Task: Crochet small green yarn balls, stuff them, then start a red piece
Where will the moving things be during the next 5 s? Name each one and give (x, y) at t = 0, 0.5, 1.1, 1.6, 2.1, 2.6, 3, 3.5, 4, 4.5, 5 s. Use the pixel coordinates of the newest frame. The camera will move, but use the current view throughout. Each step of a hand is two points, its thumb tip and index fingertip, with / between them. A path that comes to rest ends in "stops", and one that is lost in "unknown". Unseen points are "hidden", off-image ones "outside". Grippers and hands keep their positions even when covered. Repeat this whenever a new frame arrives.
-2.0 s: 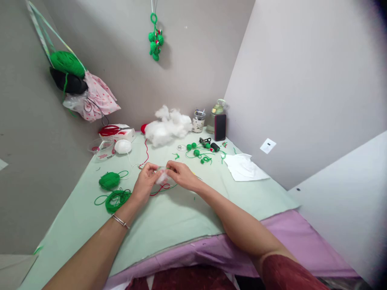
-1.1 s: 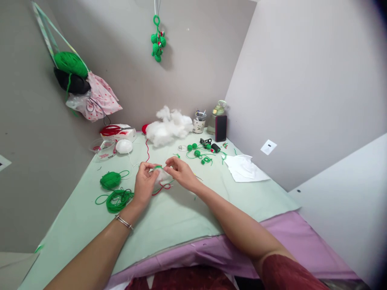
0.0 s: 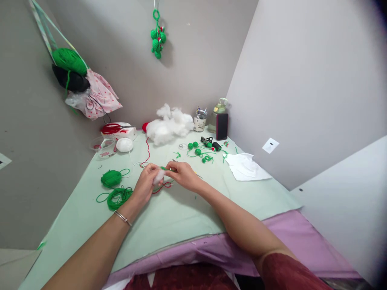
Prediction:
small tuft of white stuffing: (159, 176) (162, 175) (161, 175) (159, 176) (160, 176) (159, 172) (158, 170) (163, 175) (161, 173) (158, 174) (164, 170)

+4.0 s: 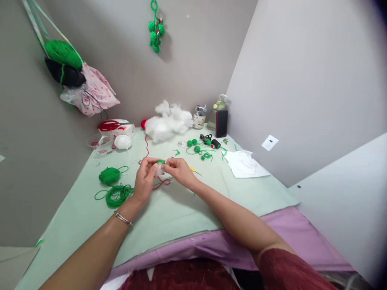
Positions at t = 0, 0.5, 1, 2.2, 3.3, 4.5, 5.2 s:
right hand: (162, 167)/(167, 173) (163, 170)/(167, 176) (165, 164)/(172, 170) (166, 167)/(170, 171) (164, 174)/(168, 174) (162, 171)/(166, 174) (159, 171)/(160, 177)

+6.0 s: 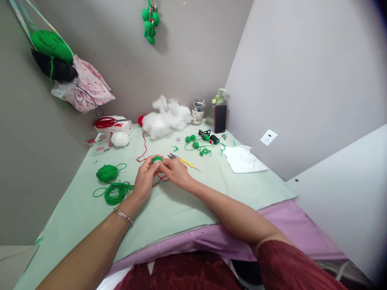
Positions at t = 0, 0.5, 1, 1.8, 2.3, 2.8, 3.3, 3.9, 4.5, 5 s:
small green crocheted ball: (157, 160) (145, 157) (150, 158) (154, 160) (154, 159) (154, 163) (154, 161) (155, 160) (156, 162) (149, 158)
yellow crochet hook: (188, 164) (188, 164) (181, 159) (164, 165) (178, 172) (163, 163) (170, 168) (173, 172) (162, 170) (169, 177)
left hand: (161, 161)/(162, 157) (151, 157)/(151, 153) (155, 159)/(156, 157) (157, 161)/(159, 158) (159, 161)/(160, 157) (159, 162)/(160, 165) (160, 160)/(160, 157) (157, 161)/(160, 158) (158, 162)/(161, 165) (151, 160)/(154, 156)
right hand: (158, 165)/(161, 173) (157, 167)/(154, 168) (179, 162)/(180, 157) (160, 164)/(159, 172) (163, 163)/(162, 171) (161, 158)/(161, 164) (161, 166)/(157, 168) (161, 164)/(159, 168) (160, 171)/(157, 173) (155, 171)/(149, 180)

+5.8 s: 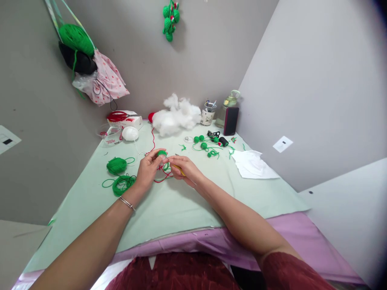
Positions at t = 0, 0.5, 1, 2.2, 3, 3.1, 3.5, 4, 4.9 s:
yellow crochet hook: (180, 171) (166, 164) (176, 179) hidden hidden hidden (180, 159) (178, 161) (176, 164)
left hand: (164, 155)/(166, 151) (163, 158)/(167, 156) (161, 155)/(160, 150) (166, 161)/(162, 159) stops
right hand: (168, 160)/(164, 163) (162, 166)/(161, 170) (163, 169)/(158, 174) (167, 165)/(169, 169) (163, 164)/(168, 171) (163, 158)/(167, 169) (165, 157)/(172, 165) (170, 158)/(173, 165) (166, 163)/(170, 170)

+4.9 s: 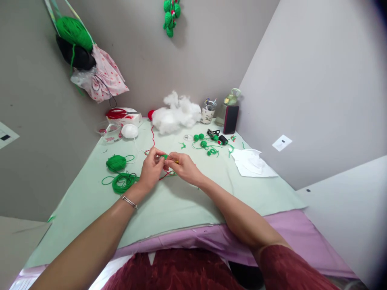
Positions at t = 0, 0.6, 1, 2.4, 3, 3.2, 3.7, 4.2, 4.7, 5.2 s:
small green crocheted ball: (165, 157) (168, 155) (166, 157) (164, 156) (160, 150) (163, 151) (166, 153) (165, 155) stops
yellow crochet hook: (175, 162) (180, 156) (178, 159) (173, 163) (175, 152) (176, 148) (180, 162) (180, 170) (185, 168) (184, 173)
left hand: (168, 158)/(163, 156) (172, 155)/(167, 155) (170, 158)/(164, 156) (168, 157)/(160, 154) (165, 153)/(163, 147) (167, 154)/(165, 149) (170, 155)/(169, 149) (170, 157)/(169, 152) (170, 157)/(171, 153) (169, 157)/(172, 157)
right hand: (165, 161)/(169, 168) (169, 156)/(175, 160) (170, 160)/(170, 165) (166, 161)/(171, 167) (173, 153)/(170, 158) (174, 152)/(172, 155) (174, 154)/(170, 164) (170, 161)/(168, 169) (172, 159)/(169, 165) (170, 161)/(169, 168)

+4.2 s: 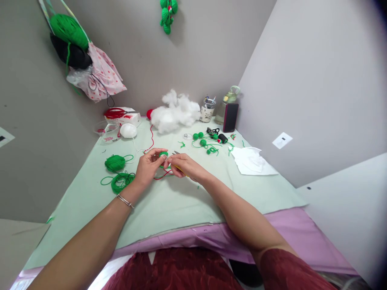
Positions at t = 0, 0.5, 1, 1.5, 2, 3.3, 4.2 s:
yellow crochet hook: (179, 169) (184, 167) (183, 172) (184, 169) (176, 167) (202, 151) (202, 151)
left hand: (169, 156)/(168, 151) (169, 156)/(170, 152) (168, 156)/(171, 156) (168, 156)/(166, 153) (168, 158)/(166, 158) (164, 151)/(160, 149) (170, 155)/(163, 154)
right hand: (169, 161)/(167, 169) (171, 158)/(168, 164) (169, 160)/(168, 167) (170, 160)/(168, 166) (168, 161)/(168, 169) (163, 161)/(166, 168) (167, 155)/(176, 163)

